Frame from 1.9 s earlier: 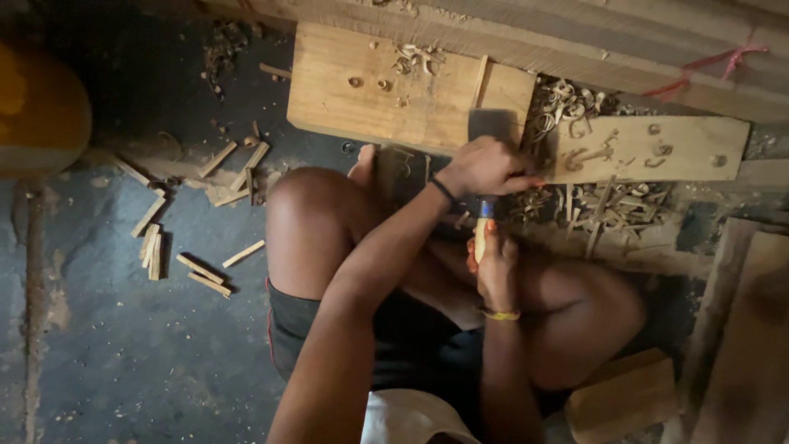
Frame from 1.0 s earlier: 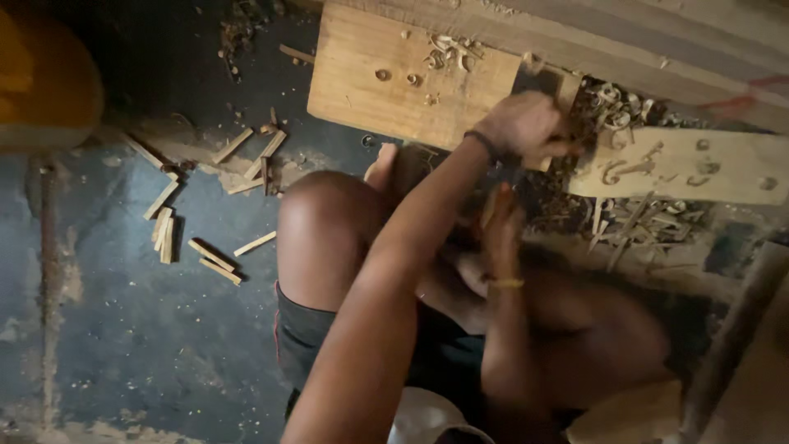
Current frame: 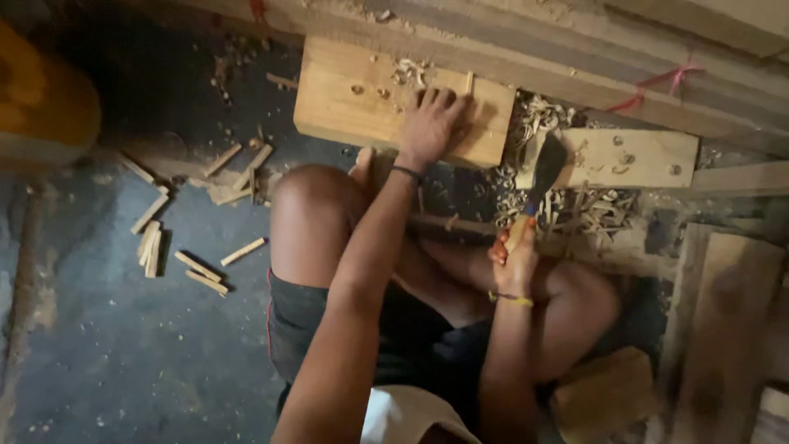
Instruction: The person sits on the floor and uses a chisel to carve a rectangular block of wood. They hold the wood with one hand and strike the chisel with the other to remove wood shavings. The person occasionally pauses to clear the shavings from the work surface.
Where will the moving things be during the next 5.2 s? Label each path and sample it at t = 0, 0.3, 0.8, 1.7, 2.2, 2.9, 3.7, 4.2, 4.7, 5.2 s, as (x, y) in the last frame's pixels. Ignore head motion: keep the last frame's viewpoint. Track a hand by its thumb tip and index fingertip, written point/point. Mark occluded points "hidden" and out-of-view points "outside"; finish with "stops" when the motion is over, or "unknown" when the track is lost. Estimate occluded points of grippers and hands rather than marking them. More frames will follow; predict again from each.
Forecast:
wide chisel with wooden handle: (535, 197) (514, 185) (519, 187) (492, 192) (485, 190) (478, 184) (479, 153) (485, 158) (489, 184) (491, 185)
left hand: (468, 127)/(466, 98) (470, 131)/(471, 107) (467, 122)/(474, 89) (530, 202)/(508, 180) (525, 200)/(484, 184) (517, 183)/(514, 174) (520, 158)/(499, 148) (521, 181)/(514, 165) (467, 141)/(471, 107) (470, 136)/(472, 110)
right hand: (536, 223)/(512, 227) (516, 216)/(496, 224) (519, 216)/(500, 224) (496, 225)/(478, 236) (493, 222)/(475, 235) (473, 218)/(458, 237) (476, 186)/(463, 201) (488, 190)/(471, 196) (485, 210)/(475, 220) (489, 214)/(479, 224)

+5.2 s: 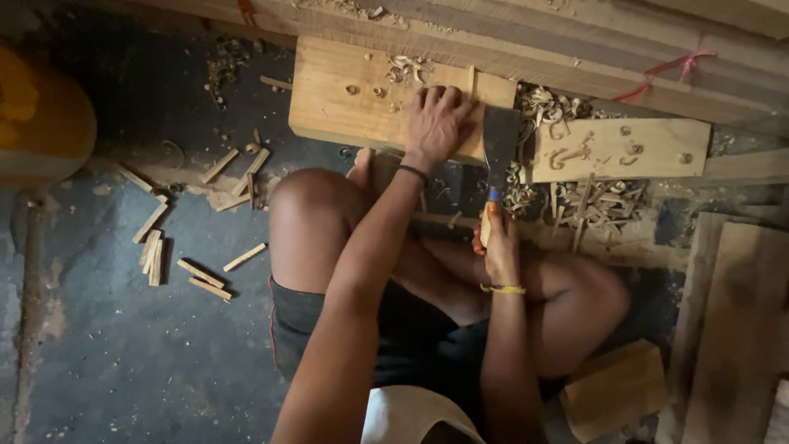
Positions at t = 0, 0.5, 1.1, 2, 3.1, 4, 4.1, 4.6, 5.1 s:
wide chisel with wooden handle: (496, 176) (504, 190) (496, 181) (483, 169) (483, 161) (474, 139) (472, 139) (521, 161) (513, 172)
left hand: (474, 127)/(475, 99) (520, 147)/(519, 91) (548, 188)/(540, 166) (538, 158)/(521, 149) (537, 155)/(524, 146) (524, 122)/(514, 114) (525, 118)/(509, 108) (469, 118)/(471, 81) (470, 119)/(467, 102)
right hand: (494, 205)/(484, 216) (507, 219)/(492, 229) (503, 216)/(487, 227) (479, 206)/(471, 231) (490, 194)/(477, 205) (474, 177)/(463, 193) (475, 175)/(462, 188) (524, 187)/(499, 197) (514, 196)/(495, 208)

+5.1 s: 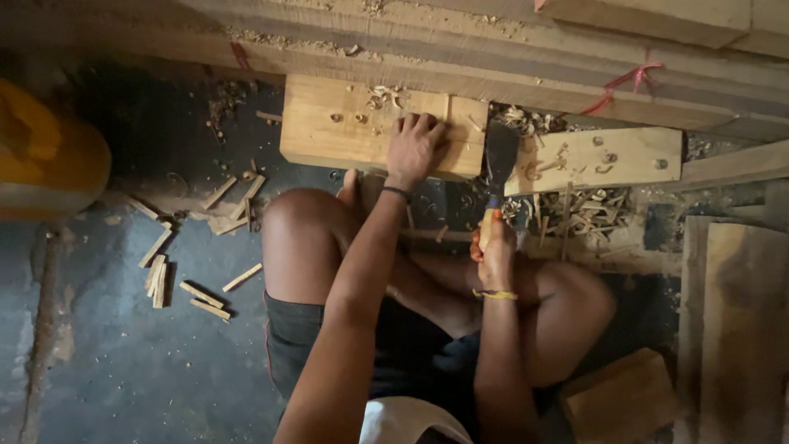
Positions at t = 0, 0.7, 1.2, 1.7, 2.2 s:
wide chisel with wooden handle: (497, 189) (481, 200) (465, 202) (465, 199) (464, 192)
left hand: (448, 143)/(444, 128) (485, 151)/(472, 106) (507, 197)/(505, 175) (506, 189)/(494, 183) (504, 188)/(484, 182)
right hand: (499, 212)/(484, 225) (483, 230)/(471, 242) (473, 231)/(461, 250) (469, 230)/(462, 256) (466, 226)/(455, 245)

